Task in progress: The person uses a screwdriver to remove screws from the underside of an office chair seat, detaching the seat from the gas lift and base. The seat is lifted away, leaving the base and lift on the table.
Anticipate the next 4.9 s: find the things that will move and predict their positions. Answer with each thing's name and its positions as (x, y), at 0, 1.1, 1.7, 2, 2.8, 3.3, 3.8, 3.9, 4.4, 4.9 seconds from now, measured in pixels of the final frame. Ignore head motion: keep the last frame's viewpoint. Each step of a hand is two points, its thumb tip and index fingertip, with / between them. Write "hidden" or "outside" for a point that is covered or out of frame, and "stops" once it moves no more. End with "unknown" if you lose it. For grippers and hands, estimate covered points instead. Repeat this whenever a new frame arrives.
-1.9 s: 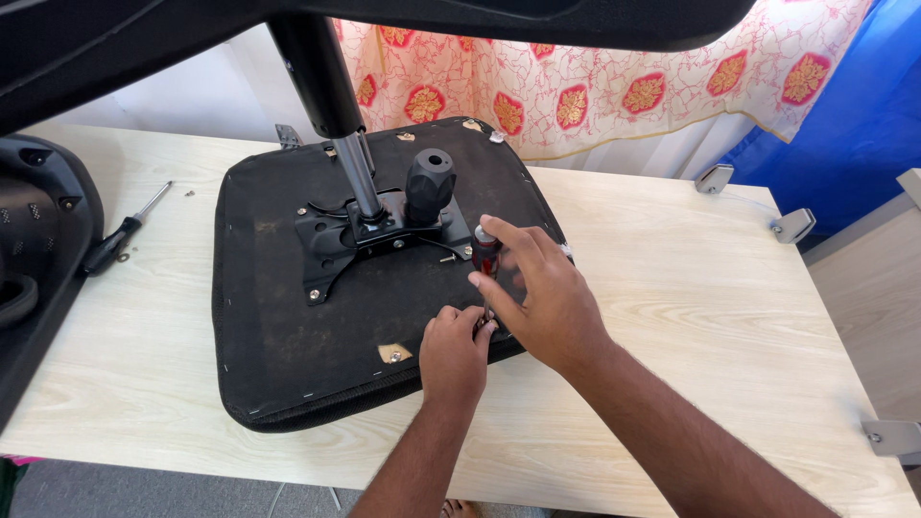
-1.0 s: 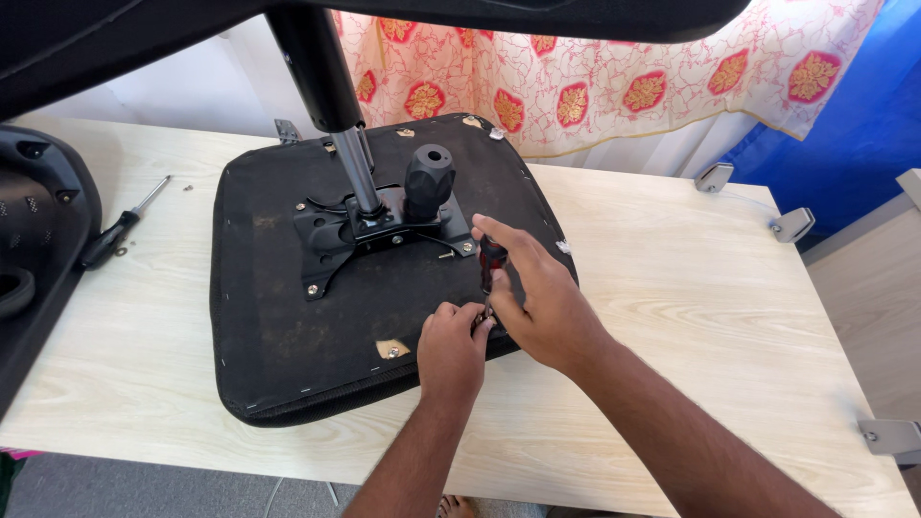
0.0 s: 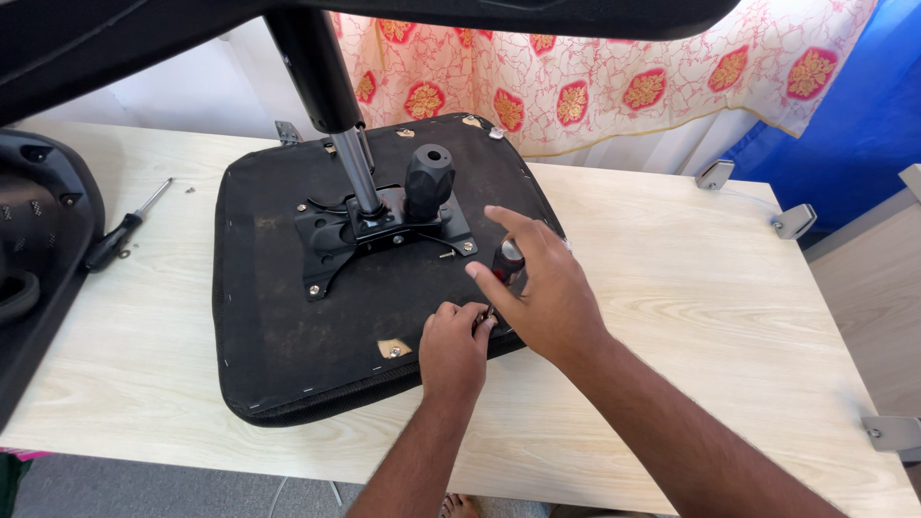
red and black screwdriver: (502, 270) (551, 300) (601, 423) (600, 415) (613, 325) (614, 340) (610, 356) (607, 364) (545, 371) (523, 393)
black office chair seat with wheeled base: (386, 255) (386, 255) (386, 255) (386, 255) (391, 250) (496, 229) (420, 242) (409, 250) (387, 270) (367, 280)
small silver screw: (448, 255) (448, 255) (449, 257) (401, 290) (434, 320) hidden hidden hidden hidden hidden
left hand: (489, 321)/(484, 310) (457, 292)/(437, 261) (445, 259)/(439, 262) (394, 295)/(413, 304) (408, 321)/(438, 338) outside outside outside outside/(131, 190) (145, 255)/(219, 258)
right hand: (475, 270)/(493, 210) (522, 285)/(535, 301) (560, 342)/(562, 387) (569, 340)/(558, 370) (557, 264)/(572, 296) (559, 264)/(569, 299) (555, 289)/(566, 322) (550, 299)/(565, 334) (517, 379)/(556, 406) (495, 409)/(543, 426)

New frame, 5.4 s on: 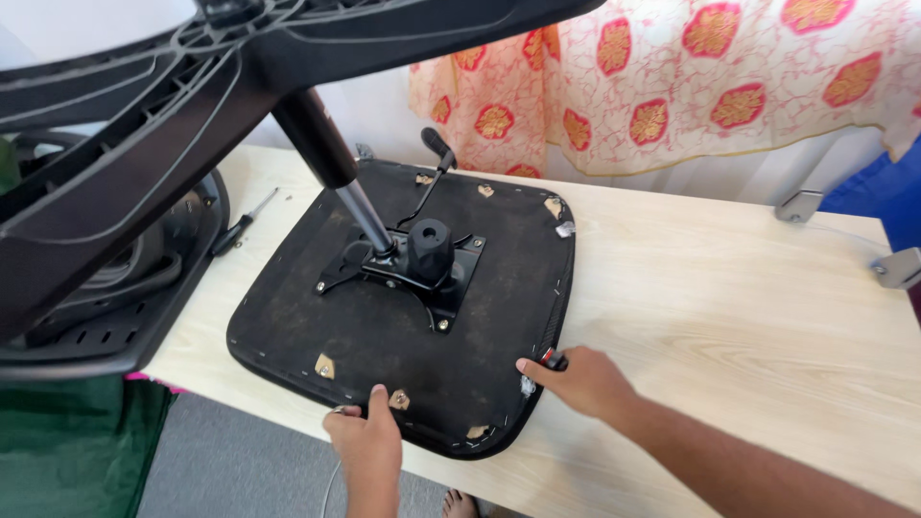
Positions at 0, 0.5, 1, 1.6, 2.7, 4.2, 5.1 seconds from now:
red and black screwdriver: (555, 361) (593, 381) (582, 380) (538, 394) (398, 457) (364, 475) (286, 334)
black office chair seat with wheeled base: (400, 288) (402, 287) (396, 279) (391, 265) (347, 264) (370, 256) (378, 253)
left hand: (381, 385)/(359, 408) (423, 415)/(385, 432) (406, 401)/(372, 416) (367, 383)/(336, 401) (265, 357)/(246, 359) (265, 305)/(242, 298) (216, 341)/(234, 338)
right hand: (519, 369)/(565, 398) (533, 309)/(546, 335) (526, 312)/(545, 337) (500, 320)/(519, 351) (399, 368)/(408, 402) (353, 374)/(363, 419) (307, 300)/(303, 314)

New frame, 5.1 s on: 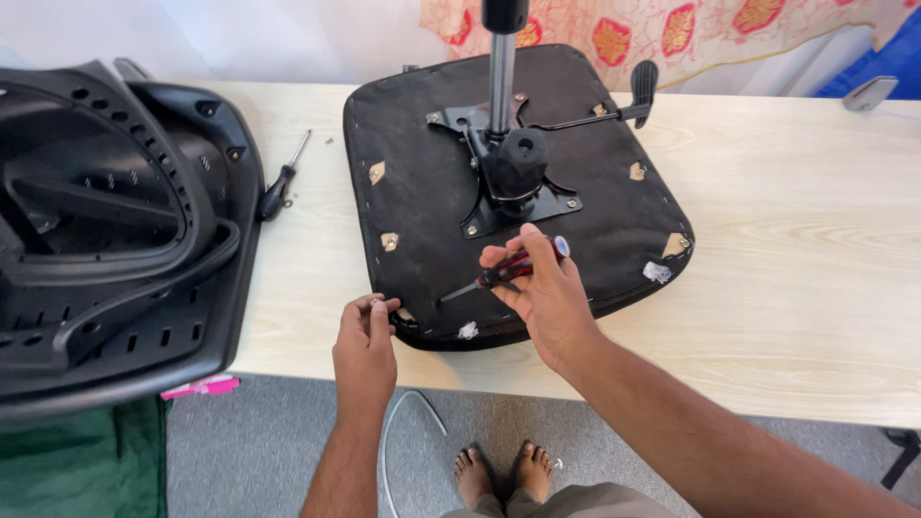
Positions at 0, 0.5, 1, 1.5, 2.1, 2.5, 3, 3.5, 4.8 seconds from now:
red and black screwdriver: (504, 272) (474, 268) (442, 273) (432, 275) (428, 279) (415, 252) (379, 258) (386, 258) (340, 255)
small silver screw: (378, 301) (407, 312) (404, 315) (406, 314) (406, 318) (407, 318) (410, 318) (411, 321) hidden
left hand: (379, 301)/(385, 296) (408, 317)/(408, 307) (403, 322)/(408, 311) (404, 320)/(407, 310) (406, 324)/(408, 311) (408, 327)/(405, 312) (409, 328)/(408, 316) (410, 331)/(409, 318) (401, 372)/(400, 308)
right hand: (530, 227)/(517, 247) (496, 226)/(486, 245) (464, 221)/(450, 248) (440, 229)/(434, 252) (434, 231)/(430, 254) (393, 253)/(413, 202) (365, 279)/(369, 213) (381, 277)/(388, 217) (342, 267)/(314, 212)

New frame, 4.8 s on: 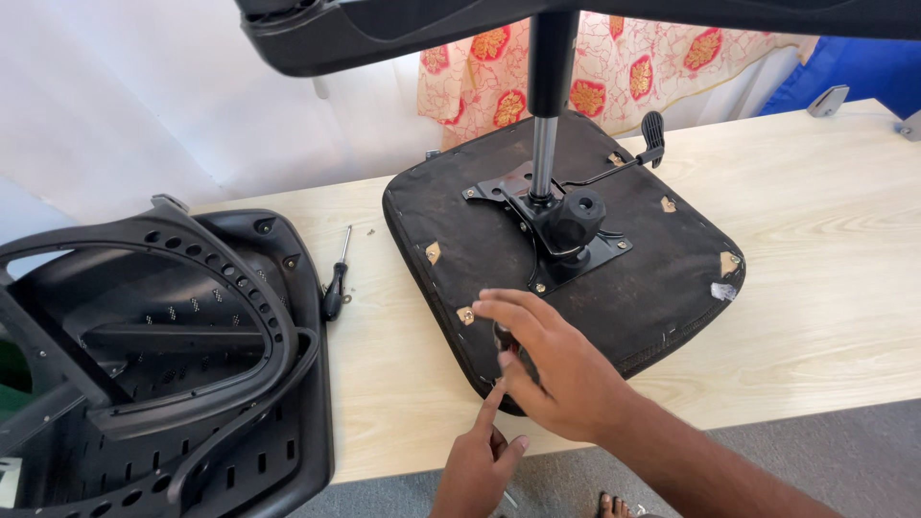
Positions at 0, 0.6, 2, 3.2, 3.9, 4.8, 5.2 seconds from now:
red and black screwdriver: (505, 342) (523, 356) (529, 343) (515, 332) (511, 343) stops
left hand: (522, 445)/(499, 380) (524, 445)/(496, 384) (522, 456)/(494, 384) (517, 461)/(492, 384) (526, 461)/(494, 383) stops
right hand: (501, 353)/(480, 308) (501, 364)/(492, 326) (515, 348)/(497, 312) (510, 348)/(494, 288) (505, 358)/(489, 303) (505, 353)/(492, 299) (506, 357)/(492, 312)

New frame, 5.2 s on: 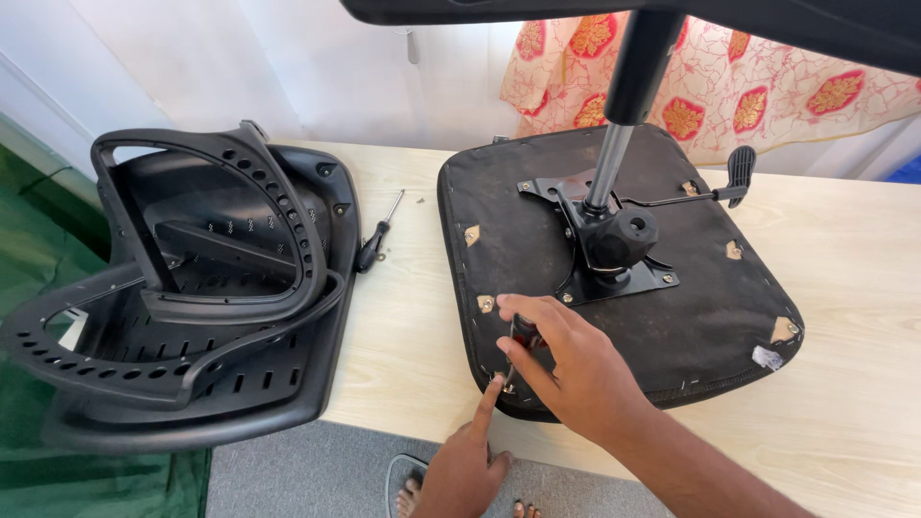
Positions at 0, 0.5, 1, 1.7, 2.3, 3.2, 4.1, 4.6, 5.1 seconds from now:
left hand: (509, 461)/(492, 373) (507, 463)/(491, 375) (524, 448)/(497, 376) (516, 394)/(503, 380) (514, 398)/(506, 386) stops

